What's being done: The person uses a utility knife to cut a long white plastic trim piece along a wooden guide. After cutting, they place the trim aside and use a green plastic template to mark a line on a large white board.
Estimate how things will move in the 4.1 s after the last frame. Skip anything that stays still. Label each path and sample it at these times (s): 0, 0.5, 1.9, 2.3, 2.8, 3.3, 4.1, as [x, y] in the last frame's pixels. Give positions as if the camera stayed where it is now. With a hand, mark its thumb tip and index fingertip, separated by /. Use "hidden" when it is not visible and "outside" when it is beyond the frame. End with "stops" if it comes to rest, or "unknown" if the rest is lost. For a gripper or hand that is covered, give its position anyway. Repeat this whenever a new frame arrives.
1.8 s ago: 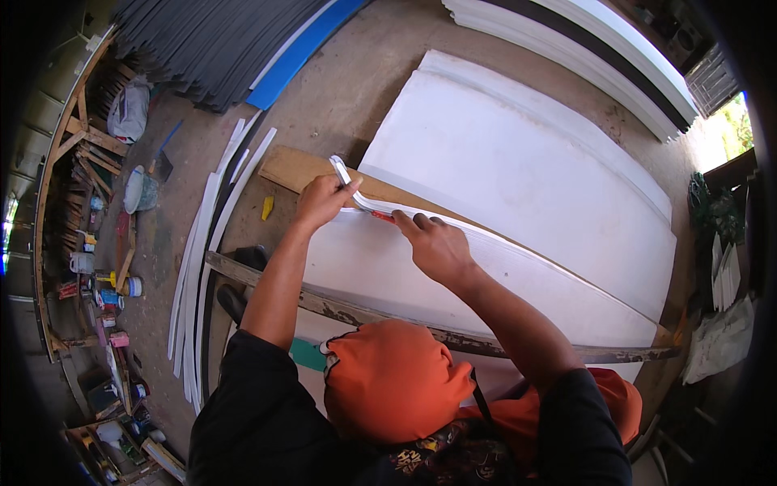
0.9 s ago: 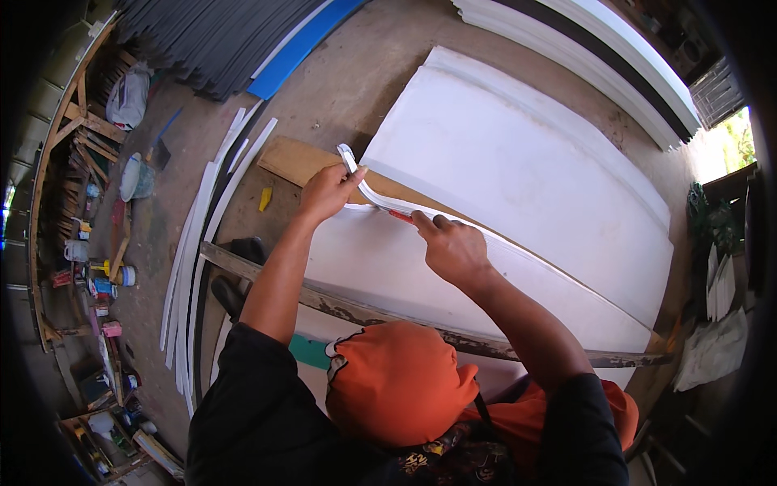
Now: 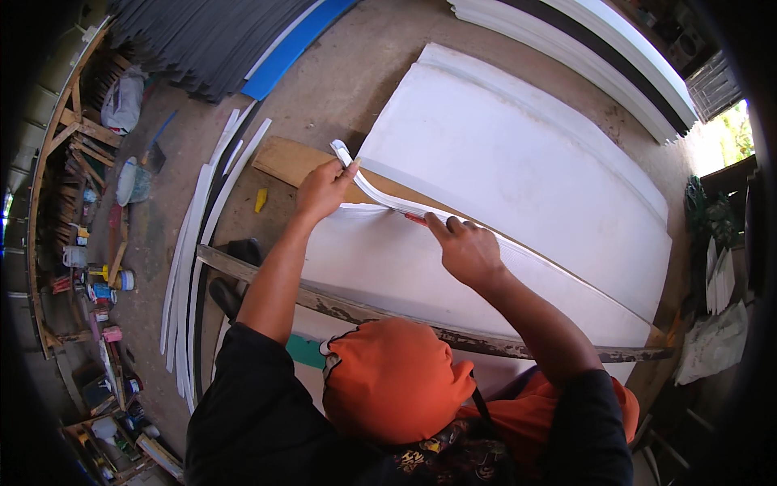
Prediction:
red utility knife: [415, 219] [451, 198] [444, 198] [414, 219] [427, 223] [407, 218] [454, 223]
long white trim strip: [474, 224] [441, 216] [436, 220] [428, 215] [429, 216] [416, 214] [446, 214]
large white sheet: [407, 275] [412, 271] [412, 272] [414, 272] [413, 271] [417, 274] [421, 269]
left hand: [357, 165]/[349, 173] [356, 165]/[339, 180] [375, 196]/[361, 206] [376, 193]/[357, 211] [378, 191]/[358, 206] [379, 189]/[359, 208] [404, 199]/[383, 207]
right hand: [446, 241]/[436, 218] [445, 227]/[460, 217] [449, 216]/[458, 212] [428, 230]/[429, 218] [453, 235]/[446, 223] [438, 234]/[426, 217] [467, 236]/[469, 223]

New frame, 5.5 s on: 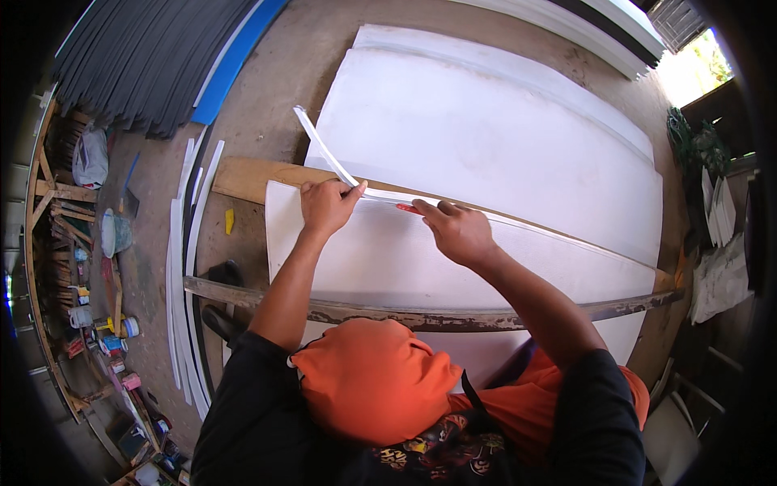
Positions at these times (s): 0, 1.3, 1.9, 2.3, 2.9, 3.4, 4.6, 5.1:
red utility knife: [408, 208] [414, 208] [406, 209] [447, 209] [424, 209] [440, 213] [484, 201] [472, 212]
long white trim strip: [407, 198] [409, 197] [402, 200] [421, 202] [416, 199] [420, 201] [468, 219] [450, 226]
large white sheet: [391, 261] [399, 262] [398, 263] [407, 261] [408, 261] [406, 263] [482, 281] [471, 282]
left hand: [367, 187]/[349, 198] [385, 183]/[367, 191] [380, 174]/[365, 189] [405, 183]/[387, 183] [404, 185]/[391, 185] [403, 178]/[390, 180] [435, 220]/[425, 210] [424, 215]/[396, 236]
right hand: [430, 218]/[421, 202] [436, 220]/[425, 204] [433, 217]/[421, 205] [463, 219]/[457, 205] [445, 217]/[436, 206] [469, 225]/[453, 210] [484, 235]/[489, 220] [482, 236]/[482, 225]

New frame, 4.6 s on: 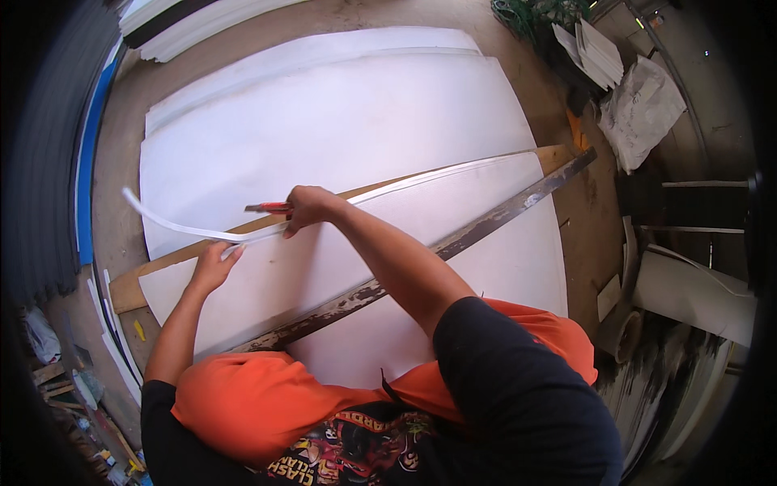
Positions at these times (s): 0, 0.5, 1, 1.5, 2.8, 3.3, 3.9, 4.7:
red utility knife: [272, 208] [260, 226] [268, 207] [263, 248] [260, 248] [264, 242] [336, 178] [361, 178]
long white trim strip: [270, 231] [250, 249] [249, 247] [243, 247] [244, 245] [243, 241] [244, 222] [282, 220]
large white sheet: [322, 273] [306, 283] [297, 293] [294, 289] [296, 289] [297, 288] [300, 286] [333, 281]
left hand: [239, 250]/[235, 245] [221, 255]/[218, 281] [232, 240]/[229, 272] [231, 239]/[230, 274] [224, 231]/[227, 262] [221, 229]/[227, 259] [218, 227]/[221, 244] [359, 228]/[335, 213]
right hand: [285, 238]/[292, 219] [275, 242]/[283, 229] [282, 216]/[282, 206] [287, 241]/[263, 238] [295, 237]/[266, 237] [301, 228]/[269, 230] [350, 181]/[354, 177] [373, 192]/[378, 185]

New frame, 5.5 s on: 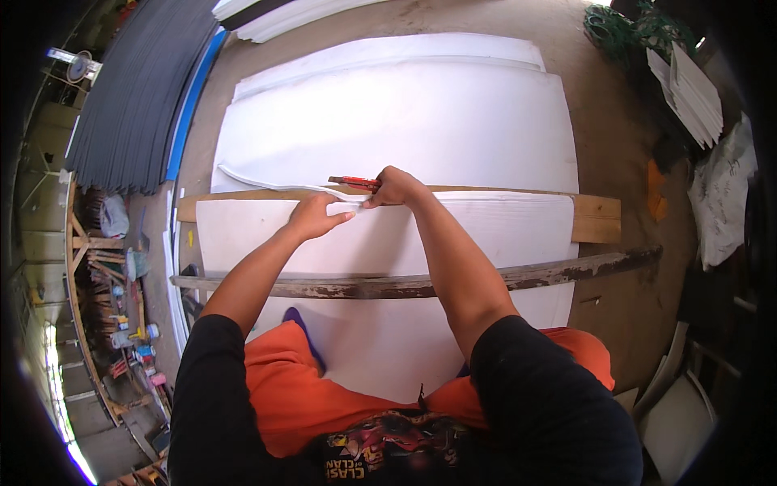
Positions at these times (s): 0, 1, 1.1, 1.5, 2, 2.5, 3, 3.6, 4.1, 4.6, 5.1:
red utility knife: [357, 182] [373, 205] [373, 205] [369, 205] [420, 187] [412, 198] [505, 163] [481, 211] [453, 227] [453, 224] [466, 220]
long white trim strip: [318, 190] [326, 174] [325, 171] [329, 175] [334, 179] [347, 167] [372, 183] [384, 169] [380, 163] stops
large white sheet: [370, 253] [360, 258] [360, 258] [364, 258] [374, 255] [377, 258] [402, 260] [400, 272] stops
left hand: [349, 215]/[338, 203] [347, 192]/[347, 199] [348, 191]/[348, 198] [348, 187]/[349, 196] [373, 197]/[367, 200] [374, 192]/[373, 167] [406, 207]/[395, 199] [438, 193]/[408, 220] [432, 191]/[417, 215] [431, 190]/[423, 208] [429, 185]/[418, 211]
right hand: [366, 209]/[379, 197] [409, 218]/[380, 200] [410, 219]/[379, 201] [395, 219]/[383, 202] [440, 196]/[439, 188] [435, 204]/[434, 193] [511, 181]/[517, 184] [500, 233]/[496, 217] [492, 248]/[469, 223] [487, 249]/[473, 221] [502, 243]/[487, 217]

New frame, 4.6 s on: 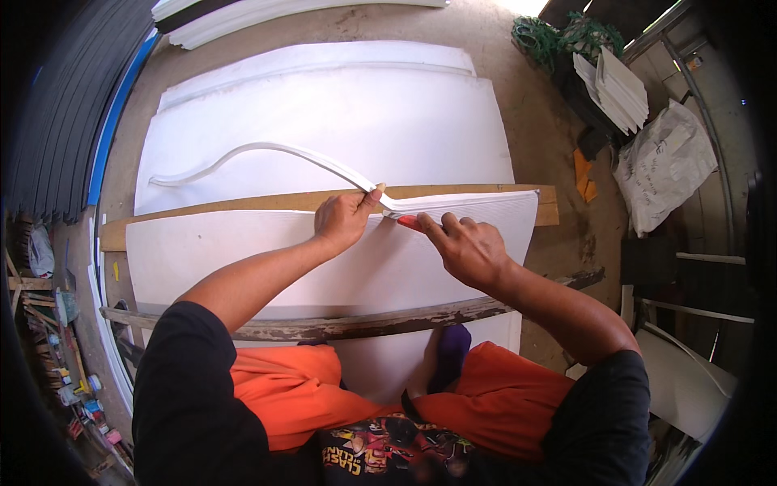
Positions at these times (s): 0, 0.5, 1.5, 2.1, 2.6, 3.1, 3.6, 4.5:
red utility knife: [408, 221] [420, 216] [453, 218] [453, 217] [466, 221] [471, 220] [533, 189] [535, 182]
long white trim strip: [328, 163] [328, 162] [350, 148] [350, 160] [351, 156] [352, 157] [347, 156] [374, 142]
large white sheet: [354, 277] [356, 276] [368, 264] [381, 269] [382, 272] [382, 272] [377, 269] [395, 265]
left hand: [382, 190]/[369, 210] [379, 184]/[365, 214] [418, 186]/[400, 193] [418, 185]/[407, 187] [417, 184]/[406, 184] [413, 180]/[401, 185] [408, 177]/[398, 188] [457, 197]/[446, 208]
right hand: [445, 241]/[429, 215] [458, 234]/[441, 211] [470, 234]/[467, 217] [471, 232]/[473, 219] [484, 236]/[485, 225] [491, 235]/[491, 226] [536, 204]/[535, 193] [535, 202]/[540, 193]

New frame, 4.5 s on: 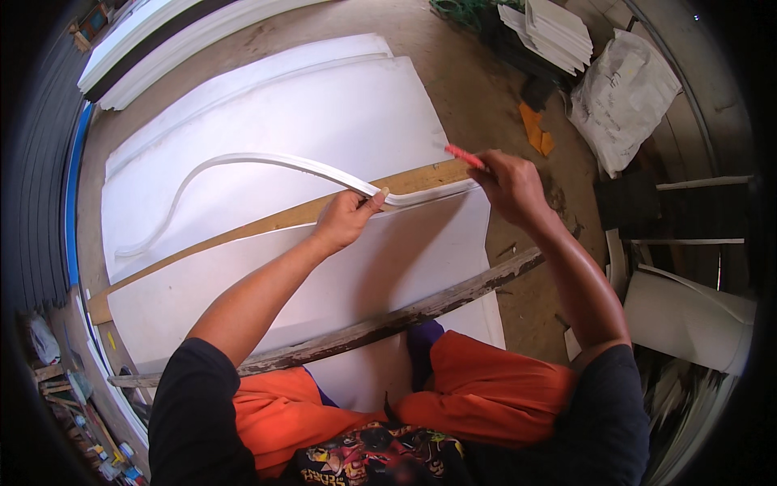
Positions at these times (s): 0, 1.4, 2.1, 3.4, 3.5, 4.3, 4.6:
red utility knife: [465, 157] [423, 211] [440, 205] [472, 191] [471, 191] [475, 184] [514, 171]
long white trim strip: [287, 162] [290, 162] [287, 171] [289, 177] stops
left hand: [384, 194]/[381, 206] [384, 184]/[373, 216] [378, 178]/[373, 214] [373, 174]/[373, 213] [372, 174]/[373, 212] stops
right hand: [469, 178]/[475, 167] [441, 218]/[433, 206] [451, 212]/[449, 202] [485, 198]/[480, 186] [484, 197]/[479, 186] [483, 188]/[481, 185] [506, 184]/[506, 175]

